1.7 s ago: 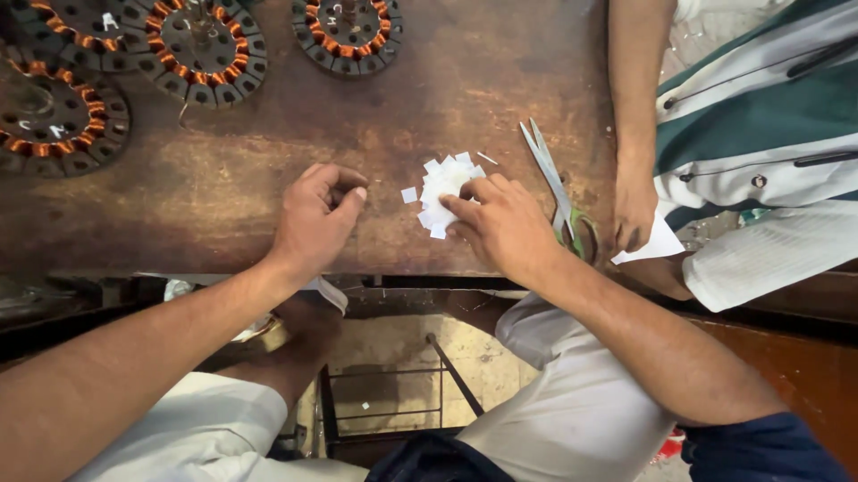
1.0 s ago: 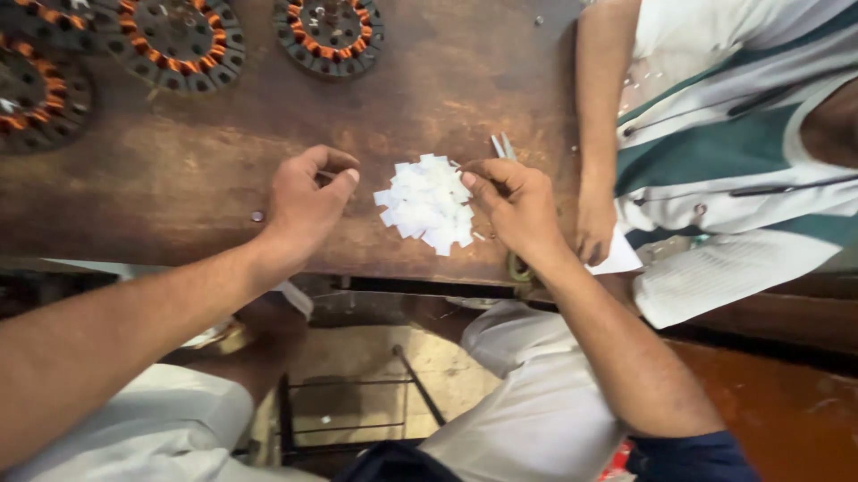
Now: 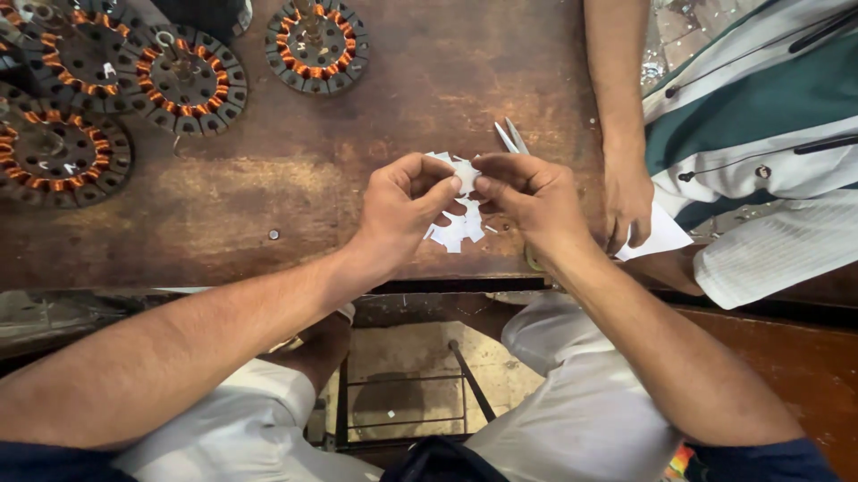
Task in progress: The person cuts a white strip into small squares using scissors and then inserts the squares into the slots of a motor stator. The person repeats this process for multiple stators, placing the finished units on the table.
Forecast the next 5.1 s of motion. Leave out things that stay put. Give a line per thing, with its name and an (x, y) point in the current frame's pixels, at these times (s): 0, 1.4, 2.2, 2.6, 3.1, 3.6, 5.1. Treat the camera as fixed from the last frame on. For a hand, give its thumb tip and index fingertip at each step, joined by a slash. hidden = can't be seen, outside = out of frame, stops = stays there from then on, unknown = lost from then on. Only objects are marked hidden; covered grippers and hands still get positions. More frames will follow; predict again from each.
left hand: (456, 179)/(455, 176) (445, 180)/(447, 169) (446, 179)/(452, 165) (441, 172)/(449, 160) (443, 178)/(450, 168) (444, 182)/(453, 171) (455, 196)/(461, 172)
right hand: (481, 180)/(474, 165) (479, 171)/(473, 157) (460, 180)/(455, 162) (472, 173)/(464, 168) (464, 184)/(460, 163) (464, 186)/(460, 167) (473, 181)/(466, 172)

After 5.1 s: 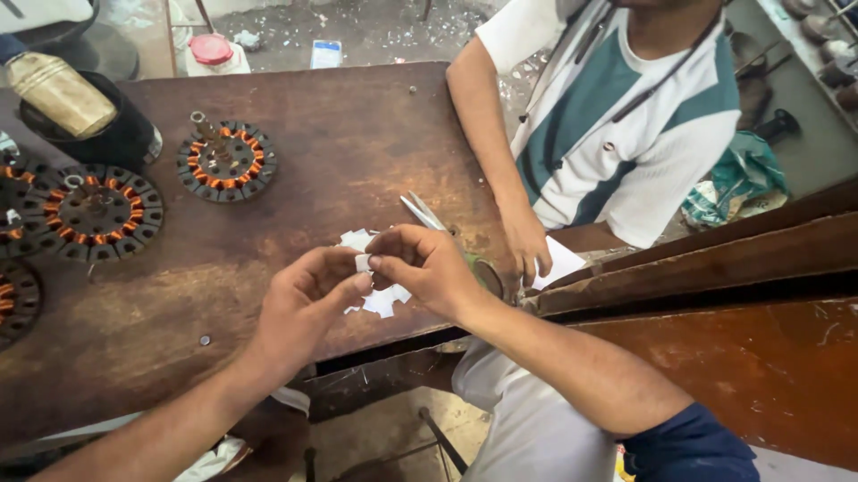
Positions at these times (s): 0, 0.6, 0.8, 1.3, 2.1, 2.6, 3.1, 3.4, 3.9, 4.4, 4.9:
small white paper square: (363, 262) (357, 268) (358, 266) (359, 264) (359, 258) (366, 257) (362, 256) (361, 243) (361, 263) hidden hidden
left hand: (362, 280)/(364, 257) (344, 274)/(352, 264) (347, 270)/(358, 262) (344, 271)/(354, 257) (347, 267)/(352, 249) (353, 263)/(355, 247) (350, 262)/(349, 245) (349, 253)/(345, 240) (350, 266)/(354, 262) (226, 214)/(223, 178) (219, 193)/(208, 175)
right hand: (378, 262)/(371, 255) (372, 265)/(363, 259) (371, 263)/(363, 256) (366, 273)/(364, 255) (374, 260)/(366, 258) (380, 256)/(365, 249) (373, 255)/(365, 250) (371, 250)/(362, 234) (370, 270)/(366, 252) (395, 275)/(390, 266) (403, 268)/(399, 259)

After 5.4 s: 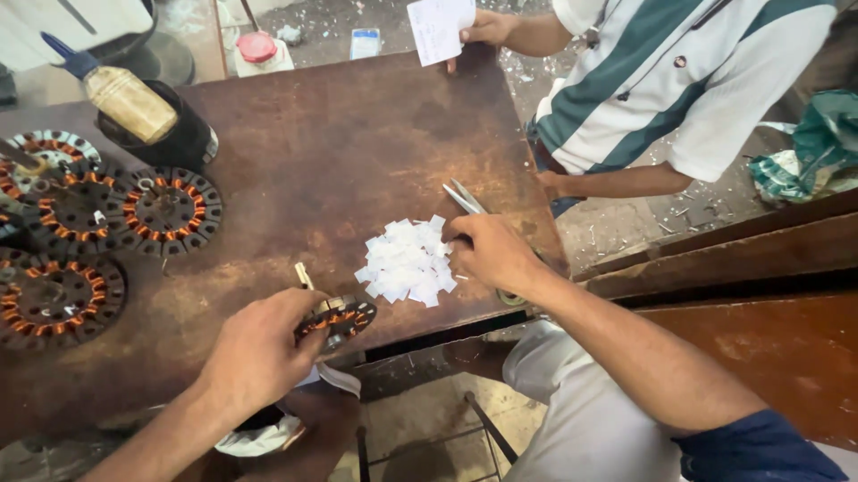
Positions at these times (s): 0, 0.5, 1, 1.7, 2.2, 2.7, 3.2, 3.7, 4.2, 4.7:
small motor stator with copper windings and shaft: (335, 323) (325, 313) (343, 301) (343, 309) (349, 301) (349, 302) (349, 298) (349, 297) (347, 297) (341, 310)
left hand: (317, 330)/(320, 300) (316, 314)/(312, 282) (342, 317)/(344, 285) (341, 309)/(335, 280) (346, 304)/(343, 278) (344, 302)/(340, 278) (337, 292)/(340, 278) (339, 293)/(340, 279) (339, 294)/(339, 282) (339, 303)/(341, 284)
right hand: (456, 243)/(447, 233) (450, 246)/(455, 233) (389, 327)/(376, 317) (366, 303)/(357, 292) (369, 287)/(359, 278) (370, 295)/(358, 286) (371, 288)/(356, 283) (369, 286)/(355, 277) (358, 293)/(341, 285) (355, 291)/(346, 282)

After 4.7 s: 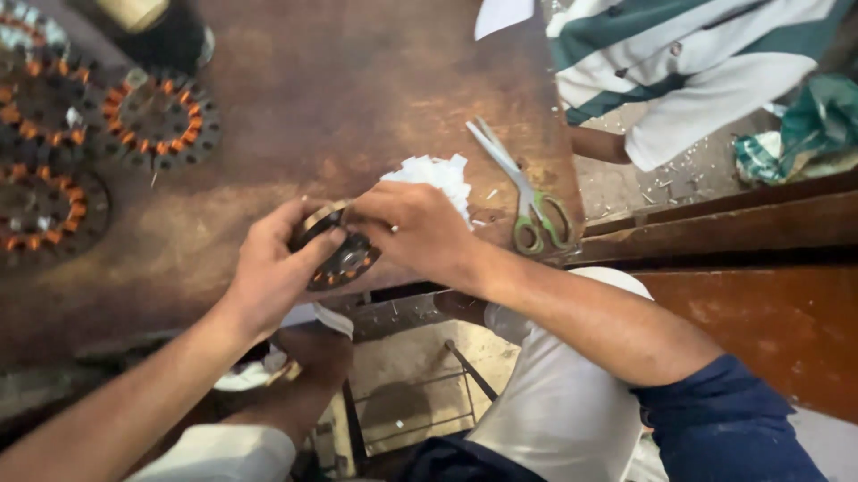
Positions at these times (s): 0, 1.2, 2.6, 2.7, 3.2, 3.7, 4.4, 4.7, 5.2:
small motor stator with copper windings and shaft: (335, 246) (363, 285) (375, 251) (369, 251) (362, 238) (375, 243) (373, 238) (367, 238) (362, 235)
left hand: (336, 238)/(339, 218) (351, 307)/(352, 268) (367, 269)/(379, 235) (366, 268)/(379, 233) (358, 253)/(362, 218) (373, 259)/(380, 226) (375, 255)/(382, 217) (372, 251)/(369, 215) (367, 256)/(371, 212)
right hand: (358, 228)/(348, 216) (386, 291)/(375, 264) (384, 266)/(378, 231) (384, 263)/(381, 230) (428, 212)/(424, 176) (443, 190)/(456, 174) (458, 193)/(457, 180) (399, 281)/(400, 270) (399, 282)/(397, 273)

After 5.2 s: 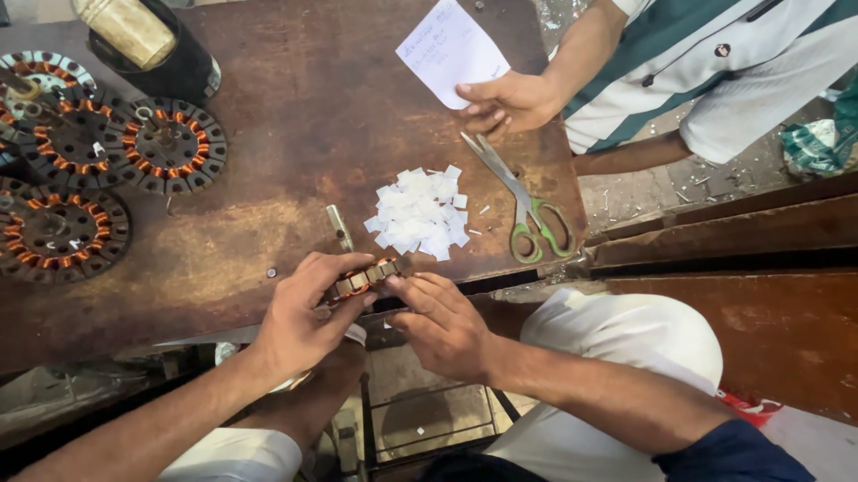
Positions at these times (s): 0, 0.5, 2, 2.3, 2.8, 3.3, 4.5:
small motor stator with copper windings and shaft: (362, 280) (361, 281) (369, 283) (363, 286) (357, 291) (348, 297) (355, 293)
left hand: (367, 301)/(368, 259) (367, 301)/(367, 263) (364, 301)/(378, 268) (369, 303)/(375, 268) (381, 319)/(386, 274) (311, 364)/(296, 307) (363, 321)/(354, 256)
right hand: (404, 323)/(399, 315) (402, 318)/(398, 309) (397, 310)/(391, 306) (399, 314)/(391, 310) (391, 318)/(388, 310) (394, 322)/(382, 317) (399, 311)/(388, 307)

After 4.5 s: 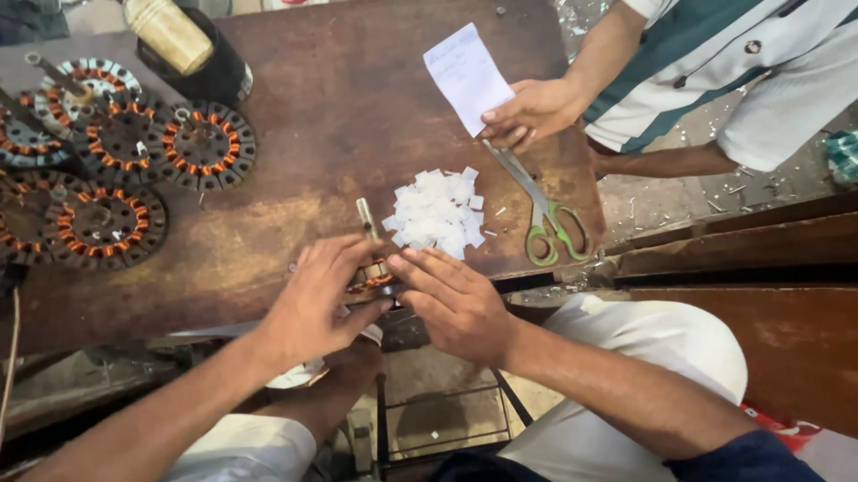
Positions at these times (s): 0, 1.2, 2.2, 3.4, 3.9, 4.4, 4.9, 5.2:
small motor stator with copper windings and shaft: (379, 278) (382, 268) (387, 260) (360, 255) (356, 255) (363, 252) stops
left hand: (386, 306)/(381, 242) (393, 282)/(393, 254) (394, 269)/(392, 242) (356, 274)/(362, 234) (354, 272)/(364, 241) (368, 272)/(363, 239) (367, 265)/(368, 241) (364, 266)/(363, 243)
right hand: (421, 298)/(411, 293) (417, 288)/(408, 281) (422, 284)/(415, 276) (407, 297)/(402, 291) (398, 289)/(392, 277) (407, 261)/(400, 252) (409, 261)/(401, 258) (406, 260)/(399, 251)

